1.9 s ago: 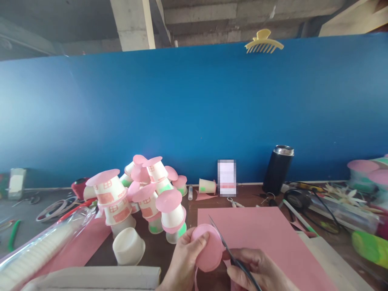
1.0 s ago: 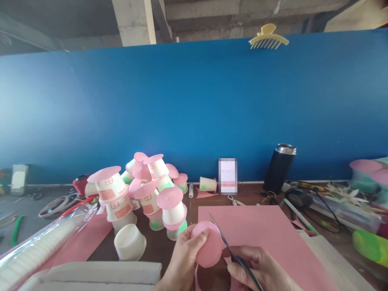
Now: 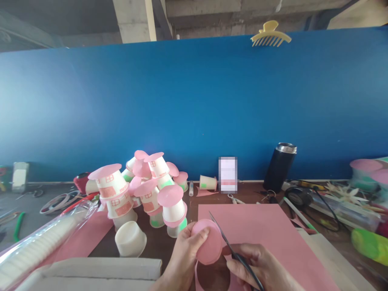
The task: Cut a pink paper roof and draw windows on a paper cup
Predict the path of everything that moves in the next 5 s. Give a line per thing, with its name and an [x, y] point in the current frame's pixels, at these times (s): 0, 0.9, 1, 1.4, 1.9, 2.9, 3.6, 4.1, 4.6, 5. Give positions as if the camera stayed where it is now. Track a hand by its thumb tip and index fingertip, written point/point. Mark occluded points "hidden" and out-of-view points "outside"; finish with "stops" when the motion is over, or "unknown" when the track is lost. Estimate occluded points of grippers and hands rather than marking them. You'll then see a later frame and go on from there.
pink paper circle: [207, 242] [208, 241] [208, 241] [208, 241] [209, 240] [208, 237] [207, 237] [207, 236] stops
left hand: [208, 227]/[211, 230] [208, 227]/[211, 230] [208, 227]/[211, 231] [208, 227]/[211, 231] [209, 228]/[215, 228] [211, 229]/[217, 232] [210, 229]/[215, 229] [210, 228]/[216, 227] [210, 228]/[216, 224] [209, 227]/[216, 222]
right hand: [225, 262]/[216, 256] [225, 261]/[217, 258] [225, 261]/[217, 257] [224, 261]/[217, 257] [224, 256]/[221, 268] [225, 254]/[220, 256] [225, 253]/[220, 259] [225, 253]/[225, 269] [225, 253]/[223, 265] [225, 253]/[226, 270]

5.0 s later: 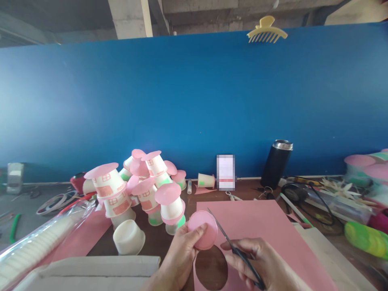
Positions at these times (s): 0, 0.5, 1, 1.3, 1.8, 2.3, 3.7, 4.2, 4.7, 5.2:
left hand: [207, 223]/[214, 219] [205, 223]/[212, 218] [206, 222]/[211, 218] [205, 222]/[212, 219] [205, 222]/[209, 220] [206, 223]/[210, 224] [208, 224]/[215, 223] [211, 226]/[216, 226] stops
right hand: [222, 248]/[224, 265] [221, 249]/[220, 262] [222, 251]/[223, 265] [223, 251]/[222, 263] [223, 251]/[220, 255] [225, 244]/[222, 241] [223, 248]/[218, 248] [223, 249]/[219, 250] [222, 250]/[219, 253] [222, 252]/[221, 261]

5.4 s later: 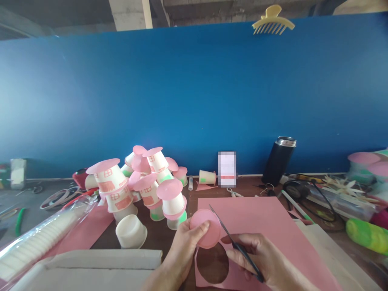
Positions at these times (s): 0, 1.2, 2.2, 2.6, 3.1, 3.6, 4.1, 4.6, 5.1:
right hand: [224, 247]/[223, 257] [224, 244]/[226, 260] [224, 246]/[234, 267] [224, 243]/[236, 265] [224, 246]/[236, 267] [228, 247]/[239, 267] [224, 244]/[224, 253] [224, 246]/[229, 262] [223, 244]/[230, 264]

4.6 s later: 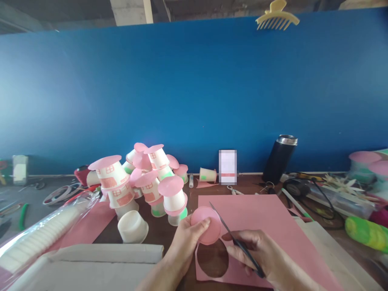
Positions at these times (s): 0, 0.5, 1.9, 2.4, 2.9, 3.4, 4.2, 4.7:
pink paper circle: [206, 226] [206, 226] [205, 222] [207, 215] [207, 213] [207, 212] [215, 221] [211, 225]
black-handled scissors: [235, 240] [234, 240] [233, 233] [235, 228] [236, 225] [233, 229] [237, 229] [236, 233]
left hand: [211, 218]/[215, 216] [211, 218]/[215, 216] [207, 215]/[209, 215] [206, 215]/[205, 213] [206, 212]/[205, 209] [206, 212]/[207, 209] [210, 215]/[211, 216] [210, 214]/[211, 218]
right hand: [224, 241]/[229, 256] [224, 240]/[231, 258] [225, 235]/[222, 236] [227, 229]/[225, 229] [228, 227]/[225, 228] [227, 230]/[221, 231] [229, 231]/[228, 243] [230, 234]/[224, 236]

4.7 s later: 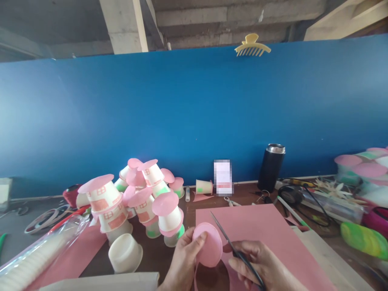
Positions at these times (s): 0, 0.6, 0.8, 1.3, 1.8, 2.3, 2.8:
pink paper circle: [208, 244] [206, 246] [207, 246] [208, 247] [204, 240] [204, 238] [202, 236]
left hand: [206, 232]/[208, 236] [205, 233]/[207, 237] [205, 234]/[207, 237] [207, 235]/[210, 237] [201, 229]/[204, 232] [200, 229]/[202, 231] [201, 229]/[202, 229]
right hand: [227, 254]/[223, 255] [226, 259]/[223, 260] [225, 259]/[223, 262] [223, 261]/[225, 268] [225, 254]/[223, 254] stops

